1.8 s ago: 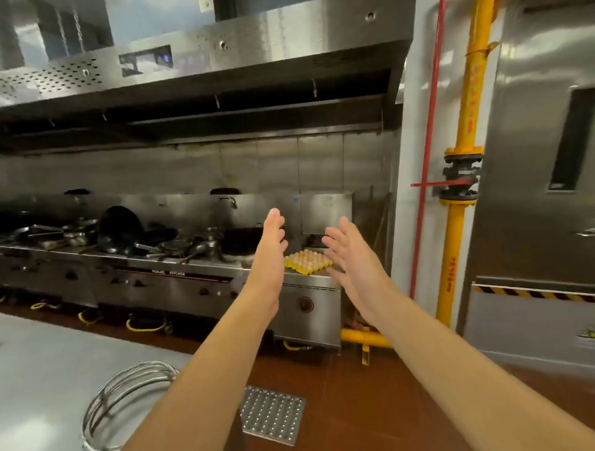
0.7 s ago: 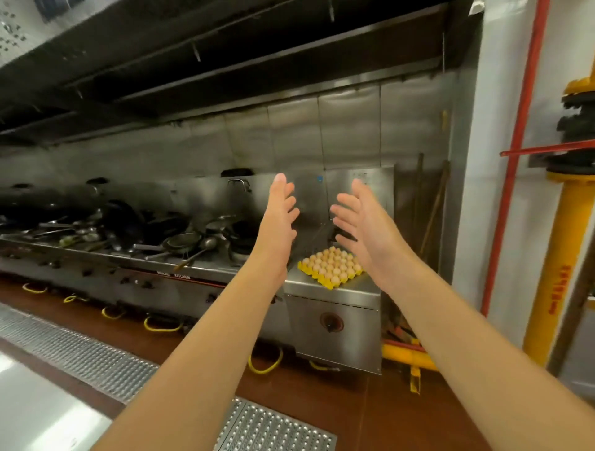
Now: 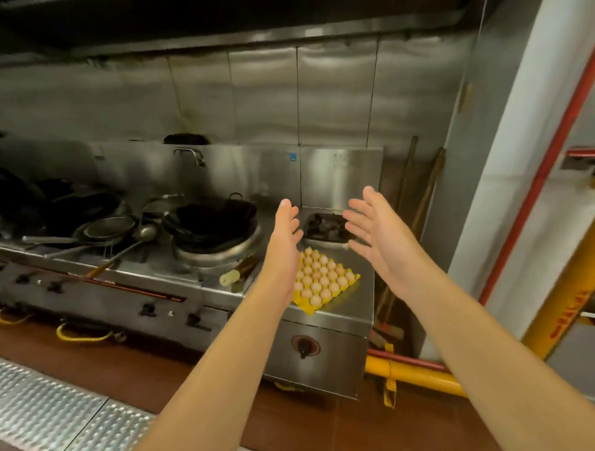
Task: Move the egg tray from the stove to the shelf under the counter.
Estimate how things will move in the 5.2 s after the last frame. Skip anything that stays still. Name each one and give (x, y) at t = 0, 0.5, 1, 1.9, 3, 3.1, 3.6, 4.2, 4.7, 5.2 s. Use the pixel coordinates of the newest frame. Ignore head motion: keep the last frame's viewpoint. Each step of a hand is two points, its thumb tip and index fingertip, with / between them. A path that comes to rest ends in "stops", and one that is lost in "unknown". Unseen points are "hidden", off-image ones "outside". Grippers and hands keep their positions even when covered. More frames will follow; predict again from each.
yellow tray of eggs: (321, 278) (321, 278) (321, 278) (321, 278) (309, 275) (309, 275) (308, 272) (308, 275) (309, 267) (302, 265)
left hand: (286, 202)/(296, 204) (276, 210)/(279, 214) (284, 234)/(292, 236) (277, 269)/(279, 279) (281, 284)/(282, 286) (281, 284)/(282, 287) (283, 277)/(278, 284) (281, 280)/(278, 285) (280, 274)/(278, 278) (272, 277)/(270, 278)
right hand: (364, 189)/(349, 198) (337, 203)/(326, 212) (322, 216)/(314, 224) (316, 236)/(318, 244) (329, 256)/(329, 261) (327, 255)/(327, 261) (325, 257)/(327, 260) (329, 262)/(329, 264) (328, 253)/(327, 255) (318, 250)/(317, 251)

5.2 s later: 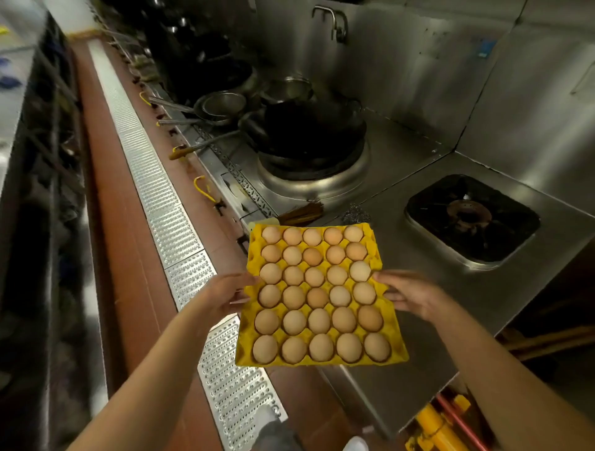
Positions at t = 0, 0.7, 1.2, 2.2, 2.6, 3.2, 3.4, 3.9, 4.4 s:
yellow tray of eggs: (317, 290) (112, 353) outside hidden hidden hidden hidden hidden hidden
left hand: (259, 282)/(260, 280) (29, 367)/(44, 358) outside unknown
right hand: (370, 276)/(373, 273) (182, 310)/(189, 305) (32, 363)/(51, 355) unknown

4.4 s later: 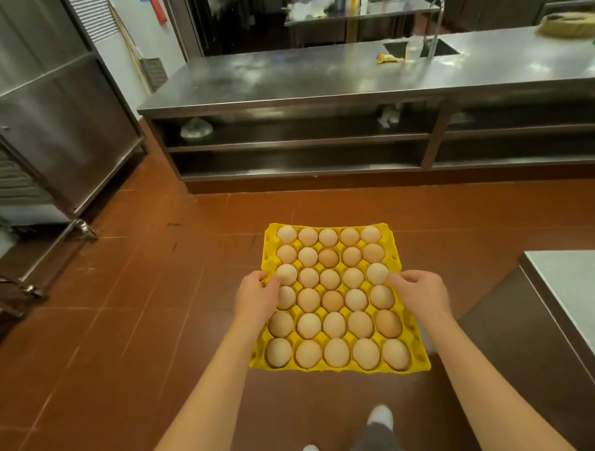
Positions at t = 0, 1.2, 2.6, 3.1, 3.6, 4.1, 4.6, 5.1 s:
yellow tray of eggs: (333, 293) (363, 147) (525, 96) (593, 84) outside outside outside outside
left hand: (274, 274)/(269, 275) (330, 136)/(326, 142) (506, 78)/(506, 79) (580, 65)/(579, 69) outside outside outside outside
right hand: (389, 274)/(389, 286) (398, 135)/(397, 143) (563, 100)/(558, 106) outside outside outside outside outside

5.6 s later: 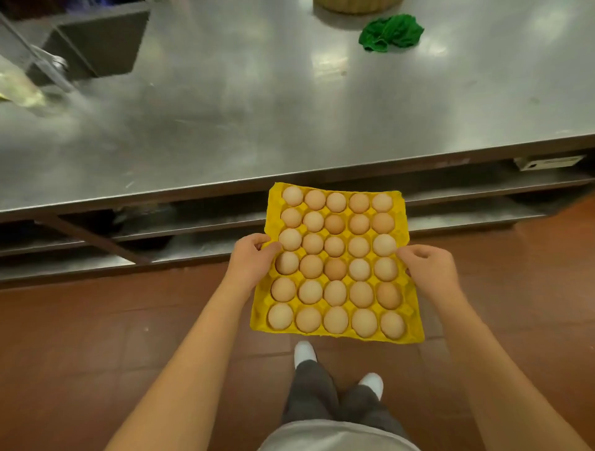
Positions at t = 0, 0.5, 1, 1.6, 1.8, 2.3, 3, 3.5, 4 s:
yellow tray of eggs: (336, 260) (294, 257) (295, 258) (306, 259) (310, 259) (311, 252) stops
left hand: (280, 239)/(275, 234) (244, 246)/(240, 248) (256, 252)/(258, 253) (278, 256)/(280, 257) (284, 256)/(286, 256) (288, 250)/(286, 248) (289, 249)/(284, 246) (289, 252)/(287, 254) (288, 248)/(286, 249)
right hand: (398, 249)/(395, 252) (346, 239)/(346, 242) (333, 242)/(336, 243) (334, 249)/(336, 248) (335, 250)/(336, 250) (334, 243)/(334, 244) stops

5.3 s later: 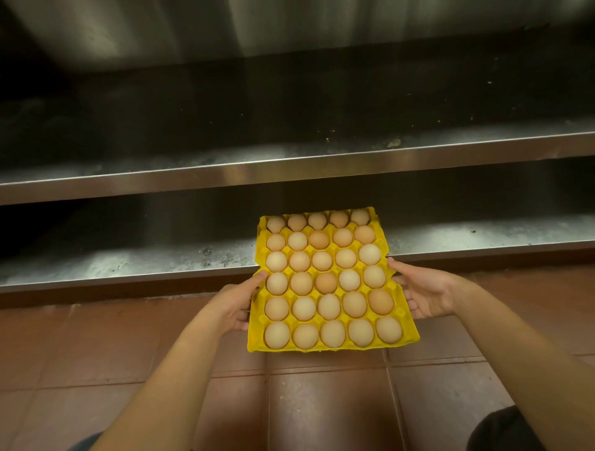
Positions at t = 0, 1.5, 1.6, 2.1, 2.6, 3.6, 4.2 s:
yellow tray of eggs: (324, 276) (322, 261) (322, 261) (323, 251) (323, 245) (316, 223) (316, 225)
left hand: (268, 270)/(267, 295) (251, 257)/(268, 286) (247, 256)/(262, 287) (241, 247)/(269, 277) (255, 270)/(267, 278) (247, 257)/(267, 272) (266, 282)/(276, 283)
right hand: (387, 259)/(374, 287) (393, 243)/(374, 275) (391, 246)/(376, 275) (396, 238)/(380, 267) (399, 277)/(388, 282) (385, 258)/(373, 262) (380, 263)/(371, 267)

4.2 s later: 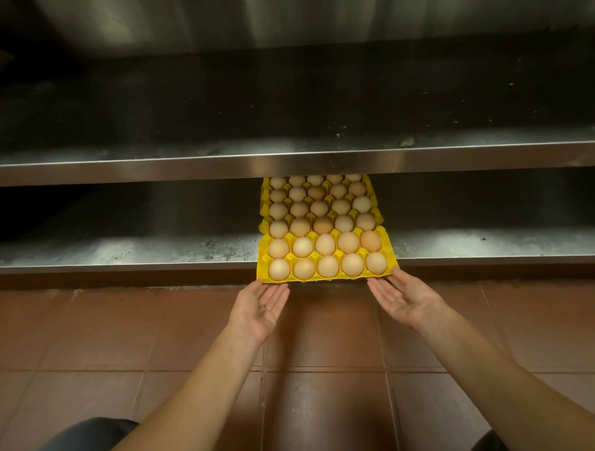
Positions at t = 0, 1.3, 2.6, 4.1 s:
yellow tray of eggs: (322, 223) (334, 195) stops
left hand: (268, 278)/(278, 280) (233, 252)/(270, 253) (248, 216)/(283, 217) unknown
right hand: (385, 266)/(376, 270) (412, 247)/(373, 249) (402, 214)/(359, 218) unknown

